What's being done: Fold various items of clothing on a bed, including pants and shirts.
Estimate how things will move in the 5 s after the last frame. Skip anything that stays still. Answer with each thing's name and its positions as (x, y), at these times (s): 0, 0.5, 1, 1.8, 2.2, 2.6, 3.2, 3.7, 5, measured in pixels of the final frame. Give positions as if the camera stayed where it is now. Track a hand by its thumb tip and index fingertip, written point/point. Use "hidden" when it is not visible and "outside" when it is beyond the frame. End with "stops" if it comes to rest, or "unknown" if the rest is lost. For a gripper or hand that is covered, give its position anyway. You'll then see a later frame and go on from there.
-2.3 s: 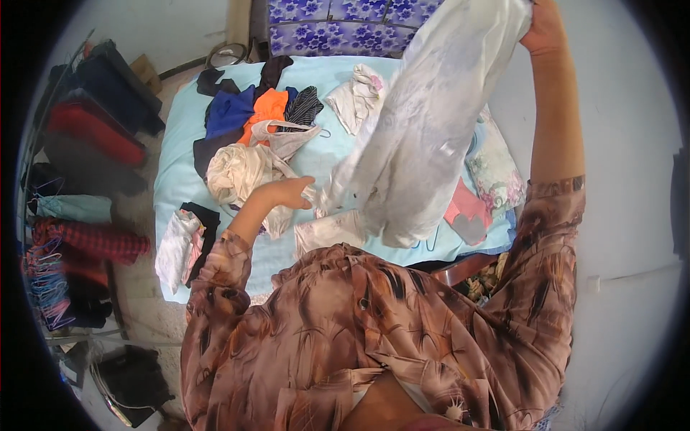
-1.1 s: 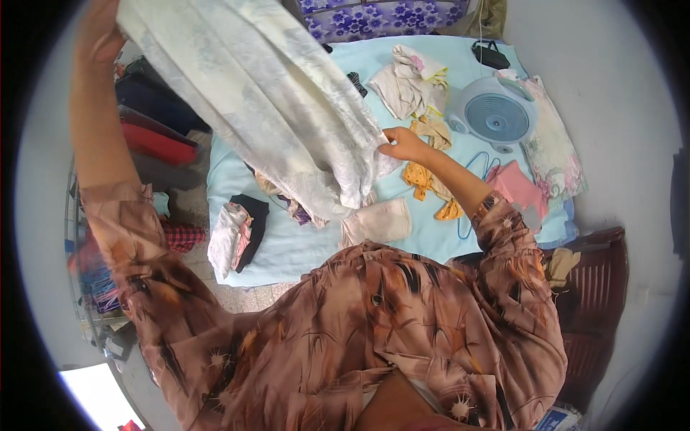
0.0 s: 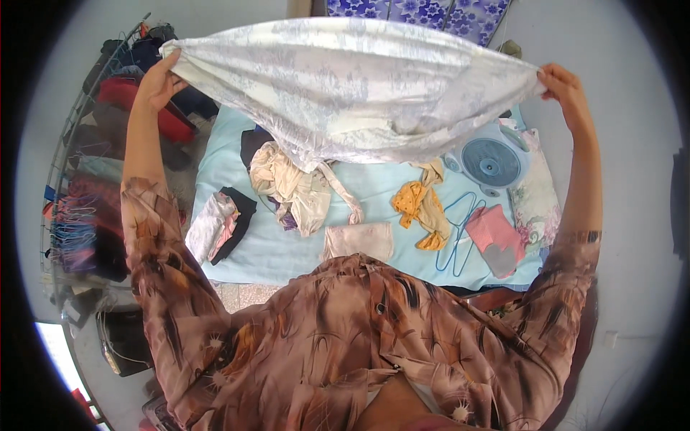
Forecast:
white shirt with pale blue print: (356, 88) (364, 130) (357, 112) (362, 135) (362, 198) (361, 195) (364, 193) (362, 191) (358, 196)
left hand: (179, 50)/(187, 50) (231, 69)/(236, 72) (228, 53)/(234, 53) (244, 172)/(245, 174) (271, 265)/(274, 260) (303, 188)/(301, 192) (326, 132)/(328, 127) (321, 126)/(323, 126) (275, 244)/(279, 239)
right hand: (546, 71)/(541, 75) (522, 100)/(521, 102) (507, 93)/(505, 94) (485, 170)/(483, 170) (438, 252)/(436, 251) (423, 207)/(422, 208) (421, 196)/(421, 199) (414, 186)/(414, 185) (421, 237)/(416, 233)

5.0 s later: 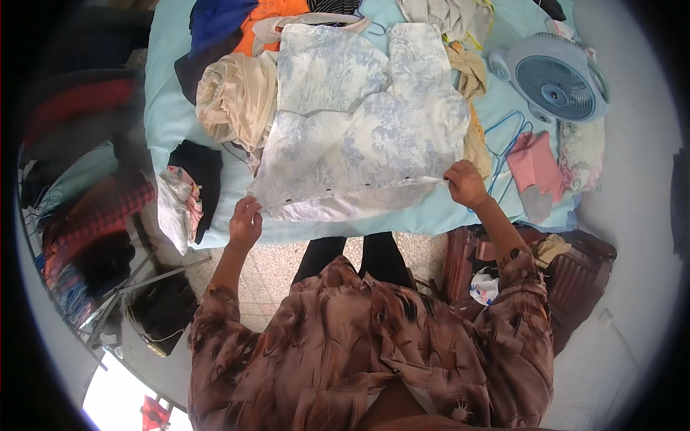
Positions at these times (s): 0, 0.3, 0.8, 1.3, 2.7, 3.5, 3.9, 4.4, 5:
white shirt with pale blue print: (361, 124) (367, 129) (364, 127) (366, 124) (364, 129) (367, 125) (373, 126) (384, 112) (387, 117)
left hand: (256, 214)/(259, 207) (264, 225)/(269, 216) (321, 196)/(327, 183) (293, 161)/(291, 149) (315, 202)/(316, 194) (308, 233)/(307, 220) (286, 139)/(288, 137) (407, 46)/(403, 22) (428, 83)/(438, 76)
right hand: (455, 182)/(449, 176) (442, 190)/(436, 185) (449, 158)/(444, 158) (446, 171)/(448, 159) (401, 182)/(398, 169) (449, 200)/(444, 193) (450, 152)/(447, 145) (420, 113)/(415, 107) (437, 142)/(431, 135)

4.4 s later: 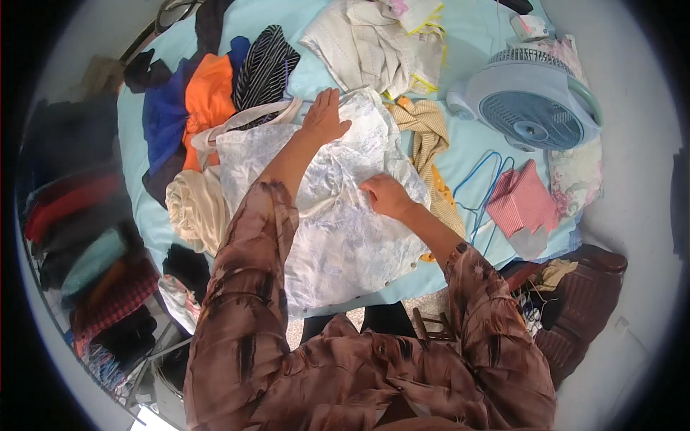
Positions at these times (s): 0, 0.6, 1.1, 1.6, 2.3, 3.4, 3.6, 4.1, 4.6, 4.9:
white shirt with pale blue print: (334, 205) (330, 220) (320, 223) (319, 219) (301, 243) (296, 271) (314, 260) (323, 258) (315, 265) (319, 259)
left hand: (347, 118)/(336, 91) (363, 178)/(375, 163) (359, 276)/(370, 263) (389, 224)/(390, 203) (339, 258)/(345, 250) (241, 239)/(253, 230) (223, 248)/(234, 236) (270, 281)/(258, 273) (244, 279)/(248, 276) (266, 295)/(263, 292)
right hand: (374, 194)/(367, 190) (396, 223)/(389, 217) (411, 177)/(410, 177) (403, 170)/(404, 168) (343, 244)/(347, 242) (266, 333)/(261, 329) (290, 333)/(283, 330) (373, 257)/(371, 251) (379, 280)/(377, 278) (365, 263)/(362, 256)

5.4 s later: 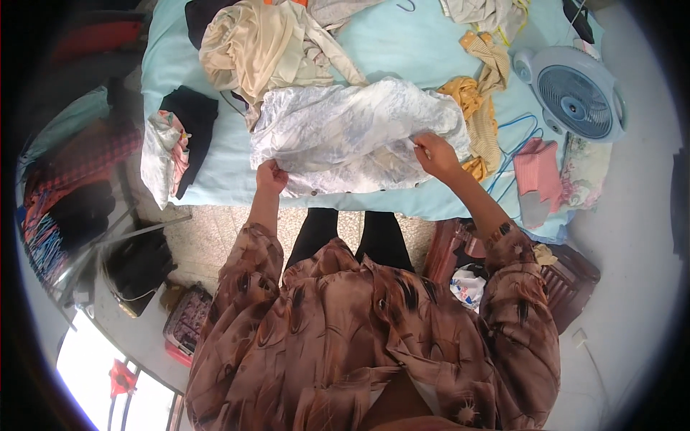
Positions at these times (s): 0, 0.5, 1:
left hand: (271, 158)/(277, 158) (270, 187)/(277, 187) (264, 181)/(268, 179)
right hand: (421, 151)/(420, 147) (456, 203)/(453, 200) (423, 175)/(419, 181)

